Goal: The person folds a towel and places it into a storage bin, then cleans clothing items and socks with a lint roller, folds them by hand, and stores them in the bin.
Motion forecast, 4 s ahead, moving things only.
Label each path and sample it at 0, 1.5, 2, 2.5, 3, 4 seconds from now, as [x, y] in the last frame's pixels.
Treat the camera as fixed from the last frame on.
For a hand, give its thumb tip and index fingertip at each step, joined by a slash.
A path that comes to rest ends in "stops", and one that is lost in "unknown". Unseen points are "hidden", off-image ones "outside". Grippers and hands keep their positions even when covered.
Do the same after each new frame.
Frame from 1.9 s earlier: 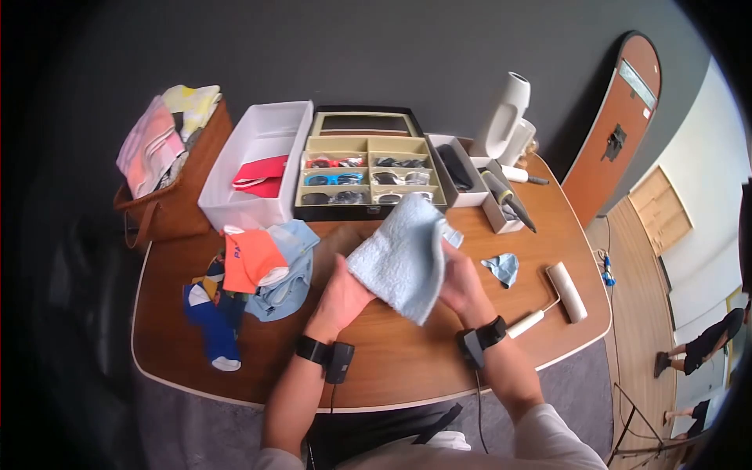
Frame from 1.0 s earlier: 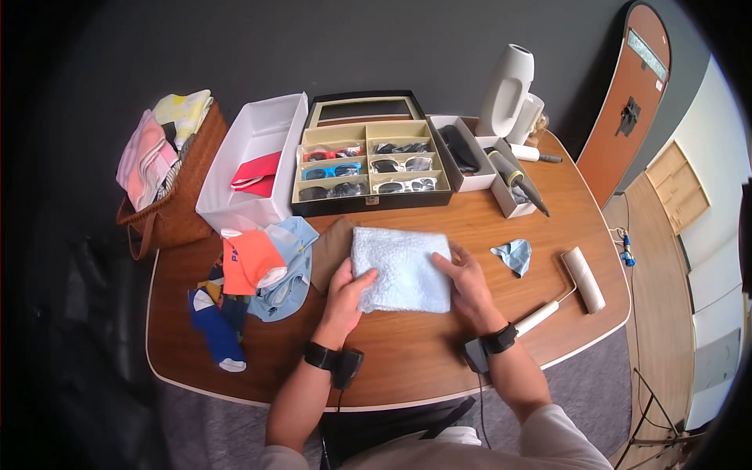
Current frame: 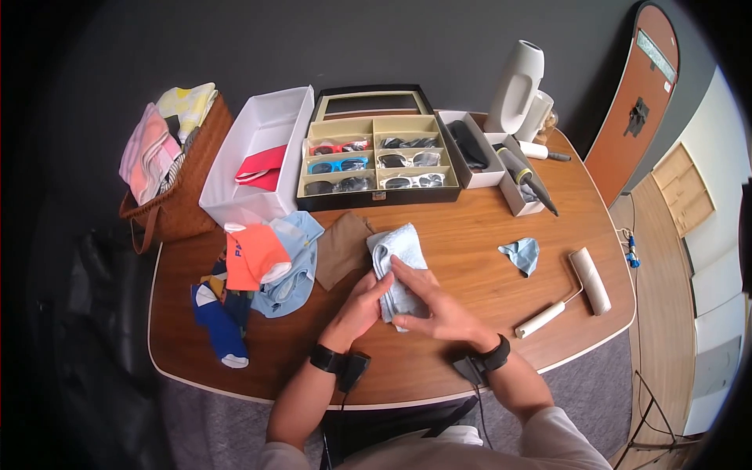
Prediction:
light blue towel: [399, 266] [343, 240] [233, 138] [256, 163] [256, 163] [268, 165]
left hand: [394, 275]/[404, 261] [330, 257]/[336, 238] [228, 131]/[239, 126] [253, 158]/[259, 164] [249, 149]/[263, 161] [284, 168]/[256, 153]
right hand: [398, 316]/[396, 262] [445, 244]/[434, 247] [436, 252]/[430, 258] [433, 251]/[429, 257] [432, 251]/[427, 259] [426, 255]/[421, 264]

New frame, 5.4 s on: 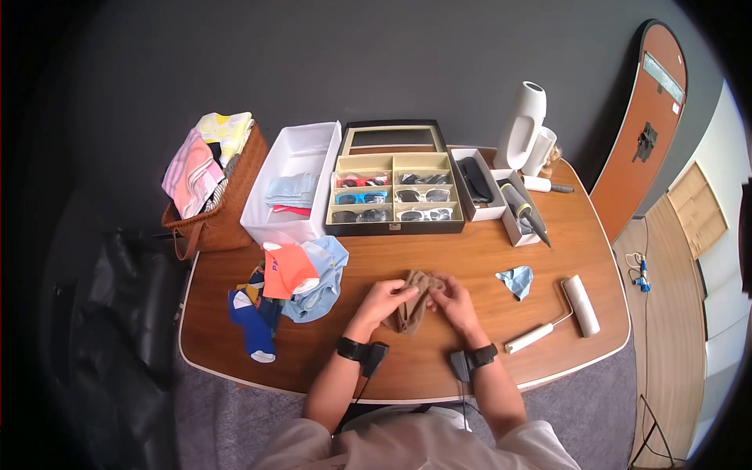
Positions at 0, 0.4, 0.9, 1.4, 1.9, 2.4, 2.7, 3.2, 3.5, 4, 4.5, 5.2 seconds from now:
brown garment: [415, 298] [414, 294] [422, 285] [427, 288] [427, 296] [430, 311] stops
large white lint roller: [576, 309] [576, 309] [576, 309] [576, 309] [576, 309] [576, 309] [576, 309] [577, 309] [571, 288] [421, 294] [449, 297] [505, 289]
left hand: [417, 291]/[415, 294] [379, 266]/[388, 266] [377, 286]/[388, 263] [381, 291]/[397, 269] [368, 279]/[368, 270] [362, 298]/[353, 284] [377, 306]/[363, 273] [404, 322]/[392, 283] [382, 299]/[381, 278] [390, 312]/[381, 277] stops
right hand: [431, 288]/[431, 274] [455, 281]/[456, 269] [387, 300]/[398, 278] [393, 293]/[401, 284] [490, 280]/[494, 275] [511, 308]/[524, 297] [542, 330]/[541, 311] [543, 339]/[541, 329] [560, 307]/[559, 293] [441, 246]/[448, 243] [448, 253]/[452, 251] [520, 239]/[524, 236]

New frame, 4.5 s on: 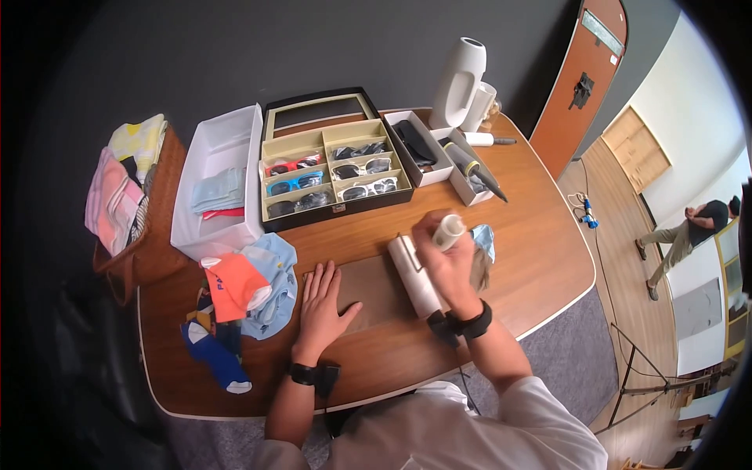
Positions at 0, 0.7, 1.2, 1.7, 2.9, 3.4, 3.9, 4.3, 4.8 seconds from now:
large white lint roller: [417, 275] [469, 254] [456, 278] [497, 264] [418, 279] [414, 280] [414, 280] [407, 281] [336, 297]
left hand: [357, 304]/[338, 270] [352, 303]/[334, 269] [352, 303]/[335, 270] [345, 300]/[329, 269] [322, 289]/[314, 267] [323, 290]/[318, 273] [325, 290]/[321, 275] [322, 288]/[316, 276] [315, 288]/[307, 274]
right hand: [415, 231]/[421, 229] [489, 202]/[494, 199] [477, 244]/[482, 243] [504, 225]/[504, 227] [472, 221]/[478, 218] [463, 221]/[468, 220] [462, 221]/[467, 220] [446, 224]/[452, 221] [385, 238]/[392, 235]

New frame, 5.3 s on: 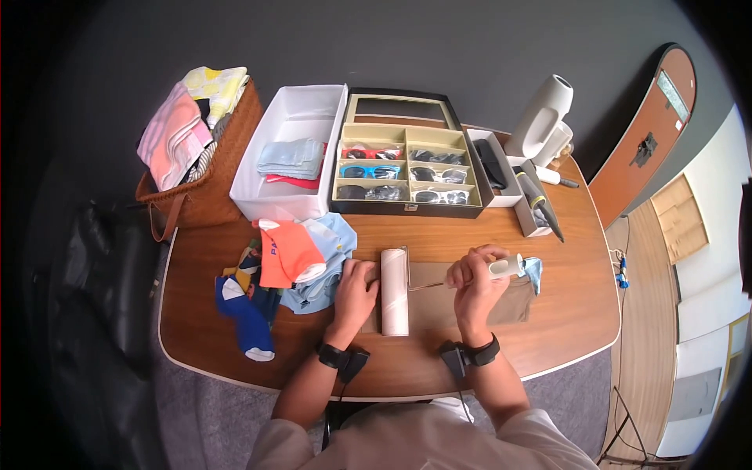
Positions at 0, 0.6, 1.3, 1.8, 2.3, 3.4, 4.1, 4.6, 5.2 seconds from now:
large white lint roller: [398, 291] [494, 290] [542, 292] [517, 316] [541, 301] [534, 285] [504, 305] [567, 277] [571, 308]
right hand: [473, 252]/[483, 252] [559, 248]/[563, 247] [590, 253]/[594, 251] [545, 283]/[548, 286] [555, 278]/[556, 284] [478, 287]/[482, 275] [433, 341]/[432, 326] [551, 297]/[555, 294] [632, 310]/[631, 308]

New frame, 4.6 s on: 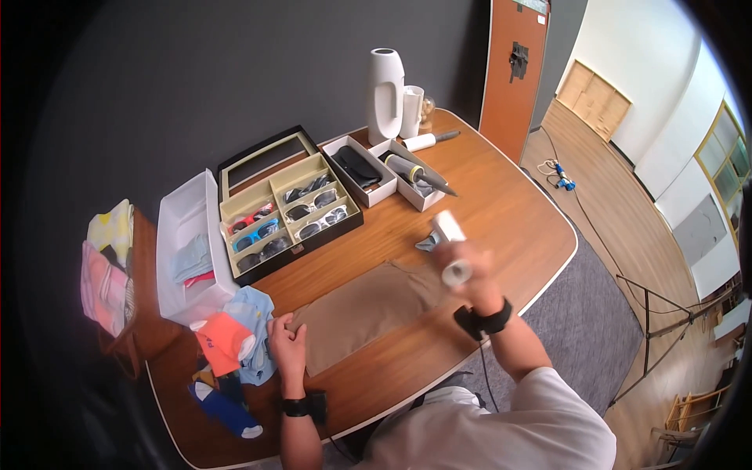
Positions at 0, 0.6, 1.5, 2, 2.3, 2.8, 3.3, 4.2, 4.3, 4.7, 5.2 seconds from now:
brown garment: [365, 308] [365, 308] [365, 308] [362, 311] [361, 310] [366, 308] [369, 308] [327, 329] [331, 329] [346, 315] [331, 326]
large white lint roller: [449, 236] [509, 246] [484, 247] stops
left hand: [303, 329]/[291, 316] [303, 329]/[290, 316] [304, 328]/[290, 317] [304, 328]/[290, 317] [300, 326]/[286, 317] [320, 330]/[319, 320] [324, 330]/[324, 323] [303, 332]/[307, 318] [307, 331]/[308, 318] [295, 322]/[287, 317] [300, 318]/[295, 319]
right hand: [438, 266]/[440, 261] [570, 213]/[569, 212] [480, 258]/[481, 244] [442, 276]/[457, 262] [443, 270]/[454, 256] [440, 269]/[441, 259] [423, 269]/[434, 251] [361, 317]/[375, 293] [363, 316]/[374, 298] [381, 288]/[388, 285] [342, 330]/[353, 305]

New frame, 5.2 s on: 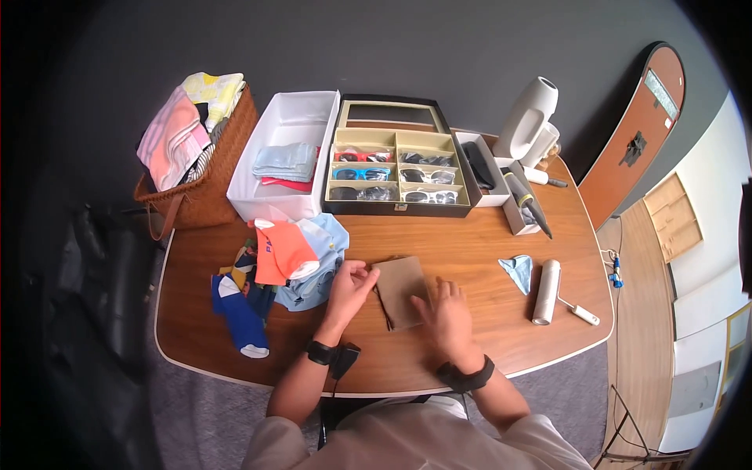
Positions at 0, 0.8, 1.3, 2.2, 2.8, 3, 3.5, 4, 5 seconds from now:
brown garment: [403, 291] [370, 277] [278, 114] [299, 155] stops
light blue patterned shirt: [323, 258] [323, 258] [323, 258] [323, 258] [323, 258] [323, 258] [349, 205] [417, 292] [416, 285]
left hand: [374, 270]/[365, 269] [361, 263]/[355, 256] [261, 100]/[264, 99] [312, 160]/[288, 146] [305, 146]/[285, 130] [339, 264]/[336, 232] [303, 180]/[305, 171] [403, 228]/[414, 231] [401, 260]/[387, 234]
right hand: [413, 301]/[434, 283] [408, 277]/[397, 271] [406, 267]/[393, 267] unknown

